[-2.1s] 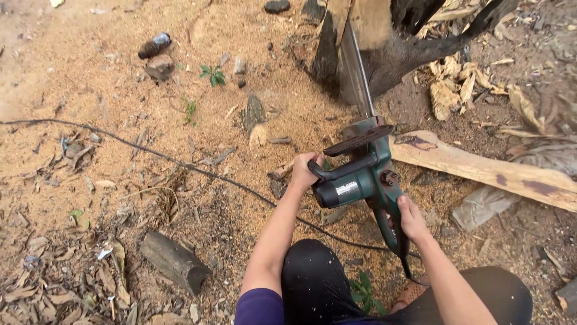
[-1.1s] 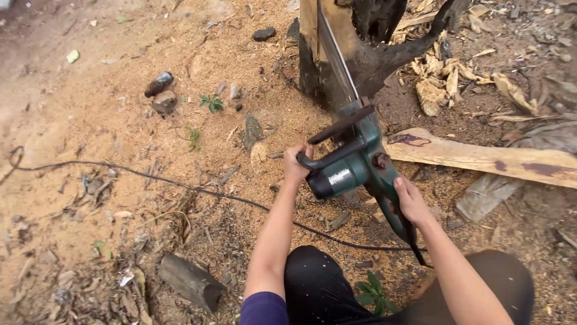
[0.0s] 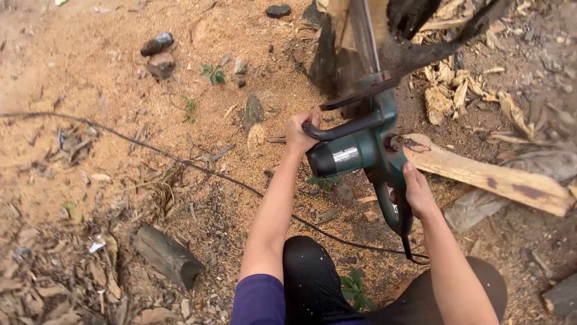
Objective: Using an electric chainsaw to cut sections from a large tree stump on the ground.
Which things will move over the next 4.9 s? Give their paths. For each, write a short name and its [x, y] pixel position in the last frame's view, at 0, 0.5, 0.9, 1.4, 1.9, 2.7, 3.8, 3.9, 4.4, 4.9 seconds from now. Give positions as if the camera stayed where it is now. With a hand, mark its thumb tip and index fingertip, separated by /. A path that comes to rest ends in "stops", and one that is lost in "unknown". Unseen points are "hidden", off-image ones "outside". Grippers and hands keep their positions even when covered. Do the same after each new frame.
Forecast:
green electric chainsaw: [377, 140] [370, 116] [369, 131] [370, 150] [364, 158] [366, 169] [380, 125] [378, 116] [372, 125] [368, 144]
left hand: [319, 115]/[316, 129] [322, 92]/[320, 103] [320, 110]/[317, 121] [318, 130]/[314, 143] [315, 141]/[310, 154] [315, 152]/[310, 166] [316, 106]/[311, 120] [315, 99]/[310, 113] [312, 108]/[308, 115] [314, 124]/[309, 138]
right hand: [407, 163]/[389, 174] [374, 132]/[384, 148] [381, 147]/[386, 162] [393, 171]/[384, 183] [388, 184]/[382, 186] [395, 214]/[401, 191] [409, 167]/[412, 141] [409, 159]/[412, 134] [403, 162]/[406, 139] [399, 187]/[401, 162]

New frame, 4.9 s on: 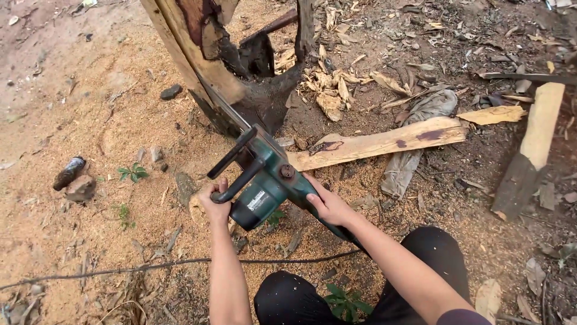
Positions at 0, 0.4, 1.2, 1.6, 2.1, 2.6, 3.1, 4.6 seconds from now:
green electric chainsaw: [270, 172] [280, 184] [254, 150] [263, 161] [272, 171] [281, 181] [287, 187] [274, 175]
left hand: [223, 176]/[226, 190] [233, 188]/[237, 199] [203, 160]/[206, 172] [212, 171]/[216, 181] [221, 180]/[224, 191] [232, 190]/[236, 200] [242, 198]/[244, 208] [229, 183]/[231, 193]
right hand: [305, 195]/[298, 174] [319, 210]/[311, 185] [282, 179]/[274, 159] [291, 190]/[284, 171] [301, 200]/[293, 180] [311, 212]/[304, 190] [317, 218]/[309, 198] [302, 201]/[297, 181]

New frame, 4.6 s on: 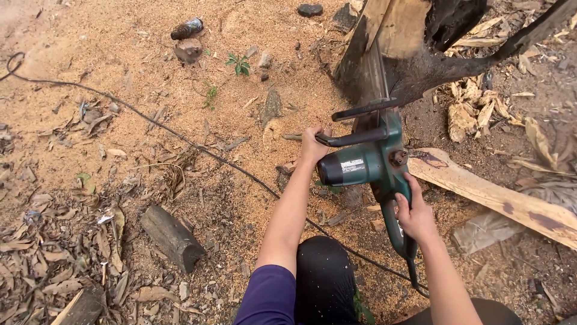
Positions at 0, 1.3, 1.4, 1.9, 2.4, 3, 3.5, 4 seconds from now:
green electric chainsaw: [382, 153] [379, 170] [378, 171] [378, 183] [379, 172] [379, 141] [374, 157] [373, 168]
left hand: [329, 131]/[324, 141] [390, 160]/[365, 155] [390, 159]/[365, 156] [388, 174]/[362, 168] [389, 161]/[364, 156] [387, 127]/[364, 123] [384, 143]/[361, 140] [383, 155]/[360, 151]
right hand: [397, 196]/[403, 175] [384, 208]/[403, 190] [389, 207]/[402, 196] [390, 217]/[392, 211] [394, 207]/[393, 201] [397, 175]/[390, 183] [392, 186]/[380, 204] [389, 195]/[379, 214]

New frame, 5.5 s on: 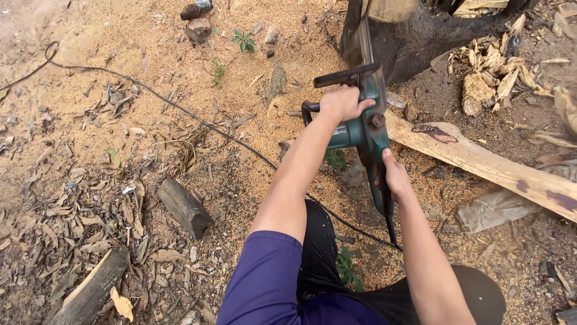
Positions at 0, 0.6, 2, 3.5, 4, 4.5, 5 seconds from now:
green electric chainsaw: [368, 119] [365, 128] [363, 145] [362, 141] [361, 149] [361, 143] [359, 118]
left hand: [373, 104]/[353, 103] [371, 112]/[351, 110] [370, 131]/[353, 128] [367, 122]/[351, 121] [367, 134]/[350, 132] [366, 126]/[349, 125] [363, 102]/[347, 102]
right hand: [387, 152]/[375, 174] [383, 156]/[372, 179] [383, 172]/[372, 194] [381, 166]/[371, 189] [380, 176]/[371, 199] [380, 169]/[371, 191] [378, 145]/[368, 168]

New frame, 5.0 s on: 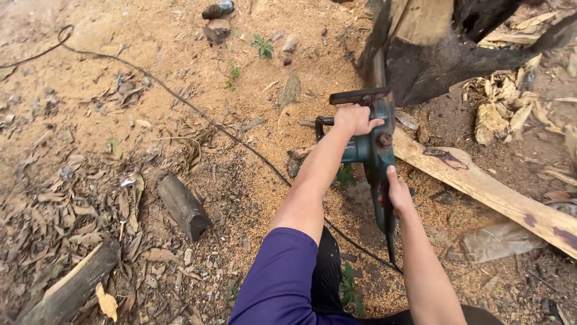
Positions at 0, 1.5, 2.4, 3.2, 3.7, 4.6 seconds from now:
green electric chainsaw: [375, 138] [370, 159] [368, 153] [367, 143] [367, 141] [361, 193]
left hand: [382, 122]/[364, 120] [377, 144]/[360, 142] [374, 139]/[357, 137] [372, 129]/[355, 128] [372, 127]/[355, 126] [363, 190]/[350, 190]
right hand: [392, 166]/[380, 189] [386, 187]/[375, 208] [382, 181]/[372, 202] [379, 172]/[371, 193] [379, 170]/[371, 192] [369, 235]/[388, 230]

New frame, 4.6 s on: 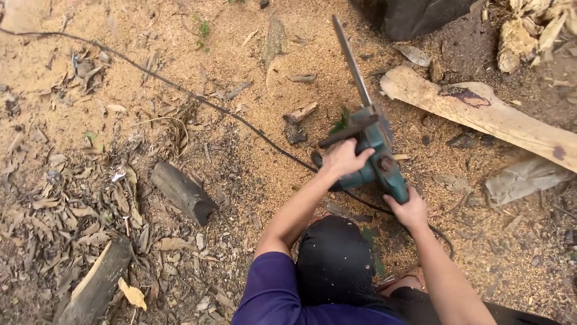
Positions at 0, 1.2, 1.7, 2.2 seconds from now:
green electric chainsaw: [371, 153] [354, 136] stops
right hand: [383, 197]/[403, 186] [372, 171]/[384, 170] [373, 172]/[385, 169] [370, 168]/[382, 166]

